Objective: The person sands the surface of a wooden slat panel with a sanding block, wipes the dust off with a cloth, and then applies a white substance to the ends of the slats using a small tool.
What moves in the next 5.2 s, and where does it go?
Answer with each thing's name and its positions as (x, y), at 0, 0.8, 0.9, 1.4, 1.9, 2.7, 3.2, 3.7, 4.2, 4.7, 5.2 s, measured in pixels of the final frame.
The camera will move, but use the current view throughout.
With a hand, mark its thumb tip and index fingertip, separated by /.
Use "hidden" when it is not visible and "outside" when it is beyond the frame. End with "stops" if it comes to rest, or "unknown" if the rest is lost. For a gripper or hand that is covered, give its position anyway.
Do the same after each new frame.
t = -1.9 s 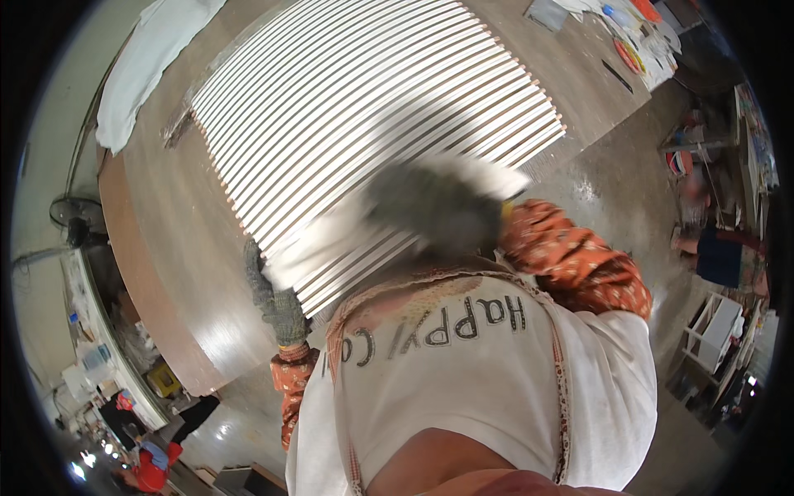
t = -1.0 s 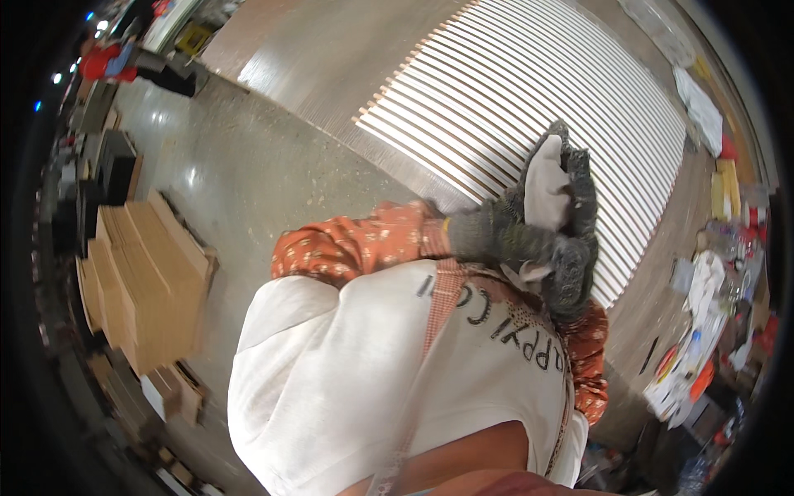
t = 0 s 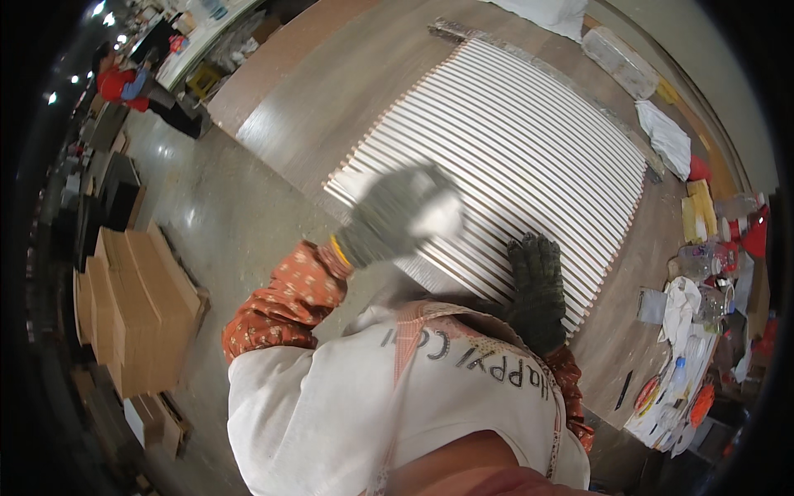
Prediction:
white wiping cloth: (437, 216) (533, 186) (523, 150) (482, 45) (668, 237) (659, 261) stops
panel of white wooden slats: (502, 167) (502, 167) (502, 167) (502, 167) (502, 167) (520, 157) (523, 150) (517, 147) (520, 148) (515, 153) (512, 139)
left hand: (410, 216)/(415, 178) (538, 207)/(561, 191) (515, 157)/(532, 147) (483, 57)/(487, 50) (470, 75)/(474, 52) (466, 55)/(459, 40) (470, 53)/(463, 38) (472, 44)/(468, 31) (473, 45)/(468, 32) (475, 41)/(469, 26) (507, 127)/(521, 97)
right hand: (490, 291)/(512, 244) (526, 274)/(543, 243) (527, 275)/(541, 246) (554, 154)/(565, 129) (661, 245)/(682, 239) (635, 163)/(640, 163) (639, 162)/(647, 159) (644, 155)/(652, 158) (552, 157)/(576, 127) (530, 133)/(558, 111) (541, 132)/(566, 114)

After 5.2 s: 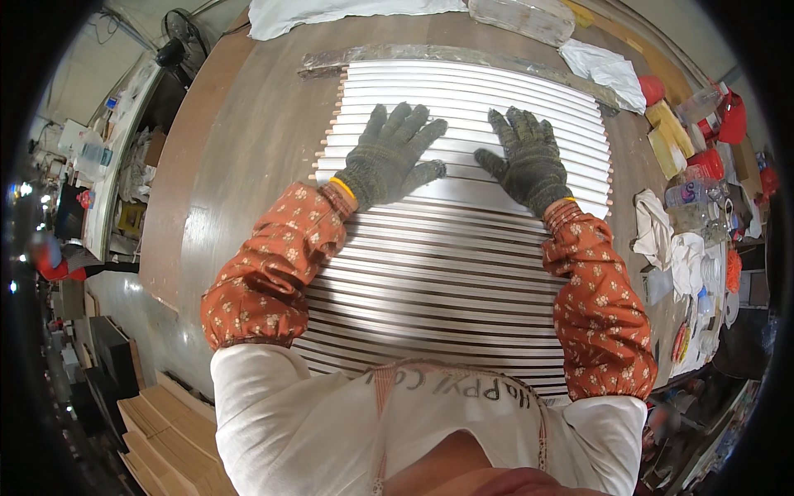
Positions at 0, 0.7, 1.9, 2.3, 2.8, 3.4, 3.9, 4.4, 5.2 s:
panel of white wooden slats: (453, 198) (461, 204) (456, 202) (458, 208) (464, 206) (459, 229) (456, 243) (455, 242) (454, 230)
left hand: (439, 169)/(440, 122) (434, 161)/(440, 120) (404, 264)/(426, 218) (404, 266)/(423, 219) (407, 295)/(430, 248) (391, 329)/(414, 276) (393, 330)/(417, 286) (381, 361)/(381, 312) (287, 307)/(284, 285)
right hand: (480, 153)/(498, 113) (468, 219)/(475, 160) (473, 255)/(487, 194) (464, 306)/(472, 242) (472, 270)/(488, 210) unknown

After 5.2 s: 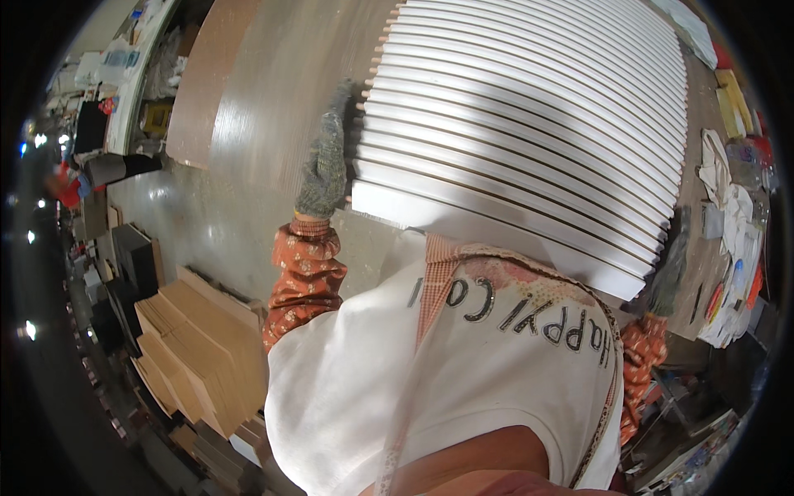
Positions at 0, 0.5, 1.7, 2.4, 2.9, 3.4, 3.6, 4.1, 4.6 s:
gray sanding block: (712, 222) (712, 222) (697, 207) (678, 292) (652, 294) (651, 272) (585, 206) (561, 177) (671, 196)
panel of white wooden slats: (527, 105) (530, 119) (546, 93) stops
left hand: (335, 153)/(335, 128) (371, 205)/(343, 175) (435, 176)/(433, 133) (458, 233)/(467, 163) (464, 214)/(473, 161) (465, 224)/(510, 159) (472, 223)/(500, 148) (472, 229)/(494, 152) (479, 225)/(503, 154)
right hand: (674, 235)/(669, 222) (649, 277)/(669, 265) (695, 194)/(720, 208) (683, 326)/(693, 280) (644, 304)/(673, 286) (647, 261)/(678, 271) (572, 207)/(606, 185) (573, 171)/(587, 173) (647, 175)/(661, 168)

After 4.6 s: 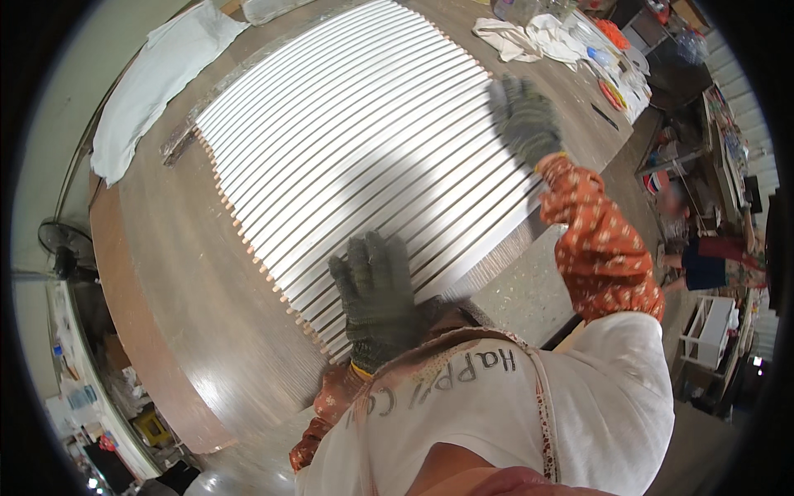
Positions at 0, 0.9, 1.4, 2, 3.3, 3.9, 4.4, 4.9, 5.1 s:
gray sanding block: (501, 104) (445, 83) (508, 83) (505, 86) (429, 46) (432, 36) (477, 35) (460, 39) (453, 37)
panel of white wooden slats: (366, 149) (366, 149) (366, 149) (358, 155) (329, 145) (329, 145) (343, 147) stops
left hand: (433, 291)/(390, 239) (446, 284)/(400, 240) (369, 274)/(329, 238) (294, 281)/(249, 259) unknown
right hand: (474, 119)/(475, 100) (431, 86)/(439, 52) (500, 85)/(508, 62) (498, 80)/(502, 66) (407, 65)/(401, 44) (419, 36)/(428, 12) (480, 43)/(460, 19) (444, 27)/(444, 26) (438, 27)/(444, 25)

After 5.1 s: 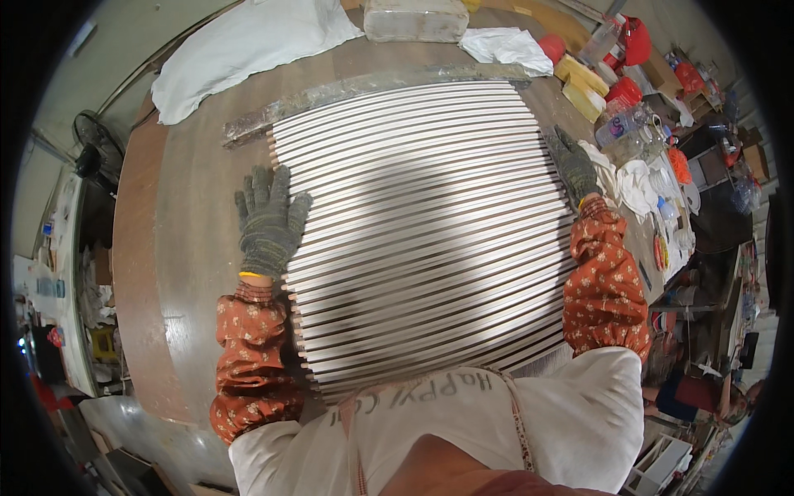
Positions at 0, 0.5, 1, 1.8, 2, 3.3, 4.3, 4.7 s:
gray sanding block: (556, 149) (466, 102) (466, 101) (423, 171) (421, 168) (393, 103) (499, 84) (499, 95)
left hand: (305, 199)/(283, 169) (351, 146)/(325, 111) (364, 122)/(332, 99) (355, 123)/(327, 101) stops
right hand: (548, 135)/(553, 131) (460, 111)/(468, 86) (460, 108)/(466, 90) (413, 189)/(411, 167) (408, 196)/(405, 168) (431, 96)/(426, 77) (469, 89)/(470, 79) (474, 101)/(474, 88)

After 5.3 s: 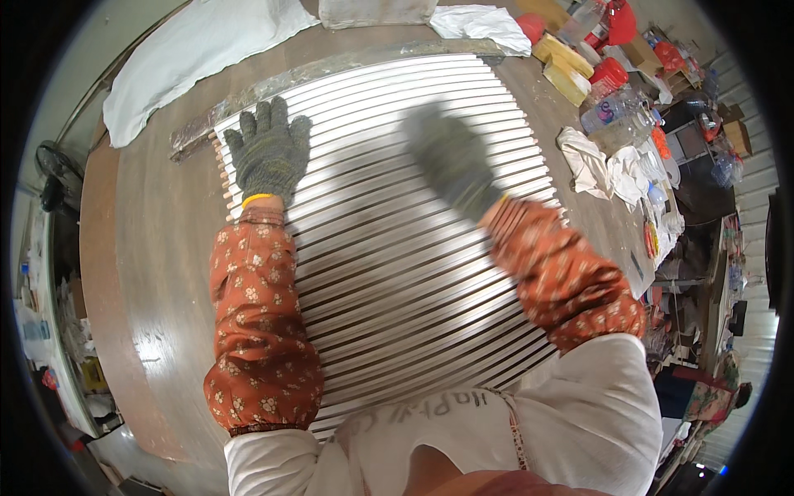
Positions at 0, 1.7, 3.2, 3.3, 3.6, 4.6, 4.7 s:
gray sanding block: (424, 130) (371, 198) (500, 80) (505, 77) (496, 76) (480, 88) (369, 111)
right hand: (439, 138)/(438, 116) (398, 206)/(392, 168) (474, 89)/(475, 74) (484, 83)/(489, 71) (473, 79)/(477, 70) (466, 89)/(474, 79) (349, 122)/(356, 109)

